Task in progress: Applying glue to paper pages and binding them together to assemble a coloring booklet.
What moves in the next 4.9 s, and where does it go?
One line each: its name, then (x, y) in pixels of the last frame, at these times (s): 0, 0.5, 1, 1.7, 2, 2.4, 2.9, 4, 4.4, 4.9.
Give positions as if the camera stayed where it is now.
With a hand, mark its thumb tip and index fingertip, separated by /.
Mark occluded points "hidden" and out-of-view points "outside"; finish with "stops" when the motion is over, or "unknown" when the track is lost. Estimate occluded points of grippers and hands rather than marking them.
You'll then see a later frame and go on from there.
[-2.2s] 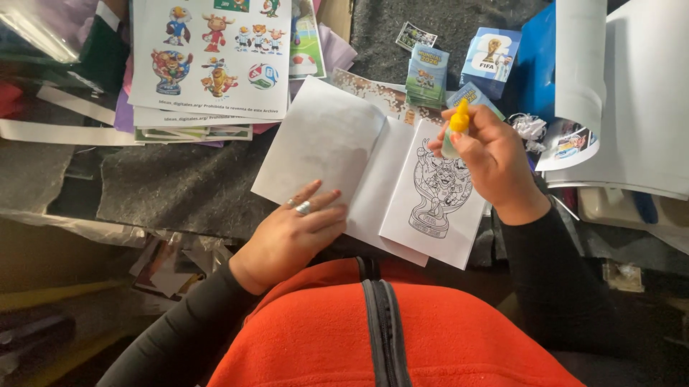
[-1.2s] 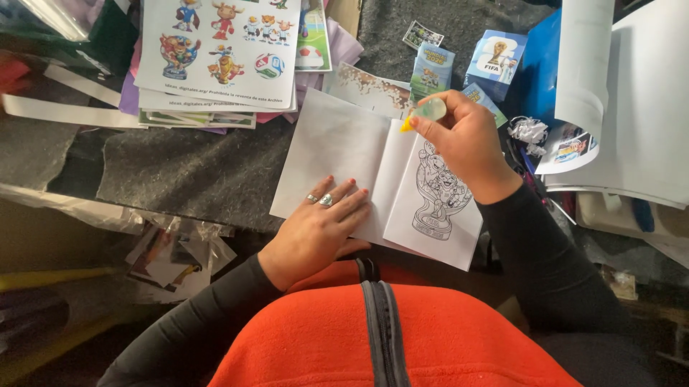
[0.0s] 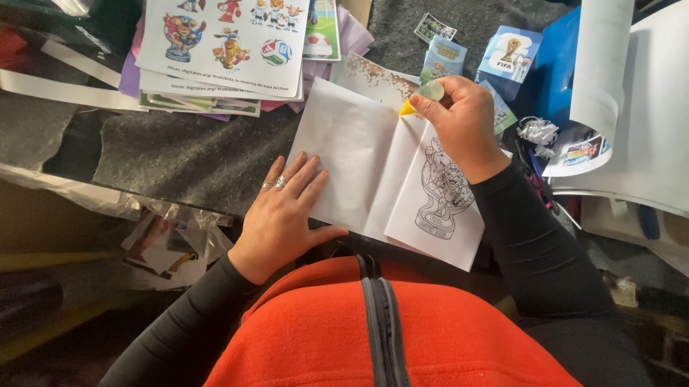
glue bottle with yellow nozzle: (424, 97) (424, 98) (421, 109) (386, 210) (387, 211) (395, 203) (411, 162) (422, 96) stops
right hand: (414, 98)/(423, 98) (414, 99)/(423, 101) (410, 113)/(417, 113) (378, 221)/(380, 210) (379, 219)/(382, 212) (387, 211)/(391, 208) (413, 173)/(415, 157) (411, 100)/(422, 94) (409, 97)/(424, 95) (407, 95)/(424, 94)

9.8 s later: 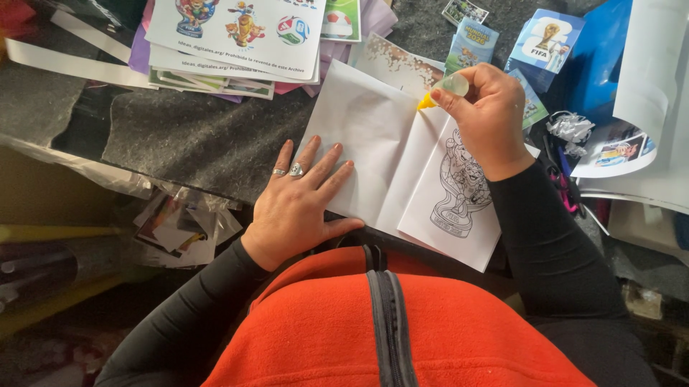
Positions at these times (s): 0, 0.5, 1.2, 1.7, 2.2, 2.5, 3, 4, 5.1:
glue bottle with yellow nozzle: (447, 89) (435, 128) (403, 191) (403, 195) (428, 166) (427, 166) (424, 171) (437, 146) (481, 121)
right hand: (434, 89)/(448, 92) (430, 138)/(431, 123) (396, 202)/(399, 191) (393, 206)/(397, 197) (424, 176)/(425, 160) (421, 176)/(424, 161) (415, 178)/(422, 170) (429, 155)/(438, 136) (470, 146)/(485, 128)

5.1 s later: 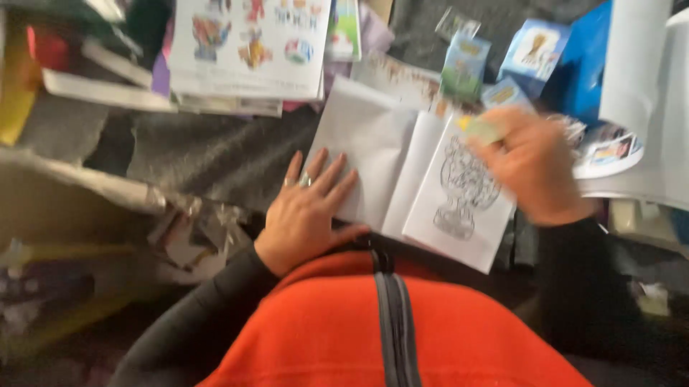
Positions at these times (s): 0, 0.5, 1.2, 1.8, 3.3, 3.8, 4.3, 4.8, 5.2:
glue bottle with yellow nozzle: (480, 129) (444, 117) (447, 109) (450, 110) (448, 122) (449, 120) (448, 120) (461, 127) (464, 127)
left hand: (365, 227)/(353, 171) (363, 232)/(351, 177) (365, 234)/(353, 177) (366, 234)/(355, 178) (364, 233)/(352, 178) (364, 233)/(352, 177) (362, 231)/(351, 177) (368, 239)/(358, 185) (369, 241)/(358, 186)
right hand: (470, 154)/(485, 136) (439, 123)/(449, 109) (442, 108)/(452, 103) (445, 110)/(454, 107) (437, 126)/(450, 121) (437, 125)/(445, 118) (438, 127)/(444, 123) (457, 144)/(459, 120) (470, 136)/(463, 117)

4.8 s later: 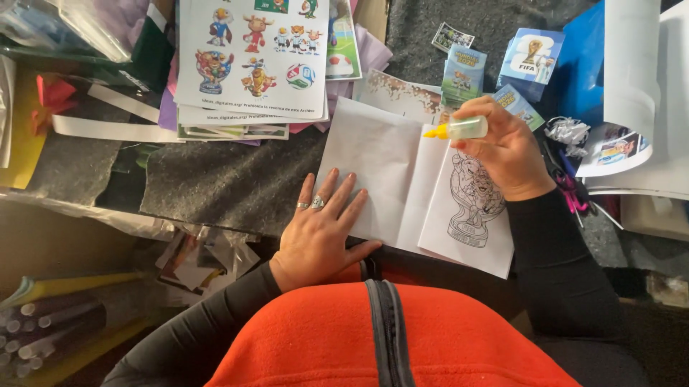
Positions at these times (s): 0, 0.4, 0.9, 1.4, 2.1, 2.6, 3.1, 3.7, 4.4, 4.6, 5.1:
glue bottle with yellow nozzle: (459, 129) (461, 128) (462, 132) (463, 133) (455, 124) (454, 125) (452, 131) (451, 141) (446, 158) (443, 165) (442, 180)
right hand: (456, 145)/(456, 122) (468, 137)/(460, 119) (464, 135)/(463, 126) (462, 134)/(466, 131) (452, 123)/(460, 119) (451, 123)/(459, 119) (448, 130)/(457, 128) (447, 141)/(457, 137) (442, 158)/(450, 155) (440, 165)/(449, 163) (437, 179)/(445, 177)

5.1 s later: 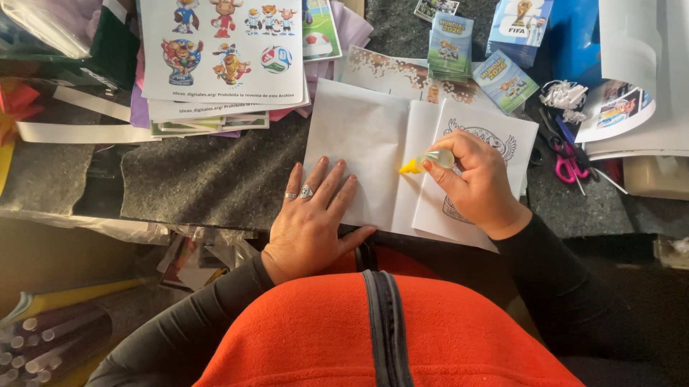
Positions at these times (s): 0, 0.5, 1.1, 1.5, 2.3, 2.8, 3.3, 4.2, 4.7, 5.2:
glue bottle with yellow nozzle: (431, 161) (427, 179) (424, 198) (422, 207) (515, 166) (565, 184) (541, 179) (567, 196) (582, 190) (559, 185)
coloring pages with trophy drawing: (472, 175) (472, 175) (472, 175) (472, 175) (472, 175) (472, 175) (472, 175) (483, 170) (493, 162) (488, 163)
left hand: (370, 229)/(351, 179) (370, 229)/(350, 178) (370, 229)/(350, 177) (370, 228)/(350, 177) (368, 223)/(347, 173) (359, 223)/(342, 168) (419, 250)/(428, 209) (425, 245)/(425, 214) (511, 217)/(482, 182) (509, 219)/(480, 177)
right hand: (426, 160)/(434, 158) (421, 179)/(430, 175) (417, 201)/(423, 193) (415, 209)/(421, 201) (529, 182)/(533, 160) (539, 189)/(552, 182) (515, 181)/(531, 181) (522, 194)/(537, 191) (537, 187)/(553, 178) (526, 180)/(533, 179)

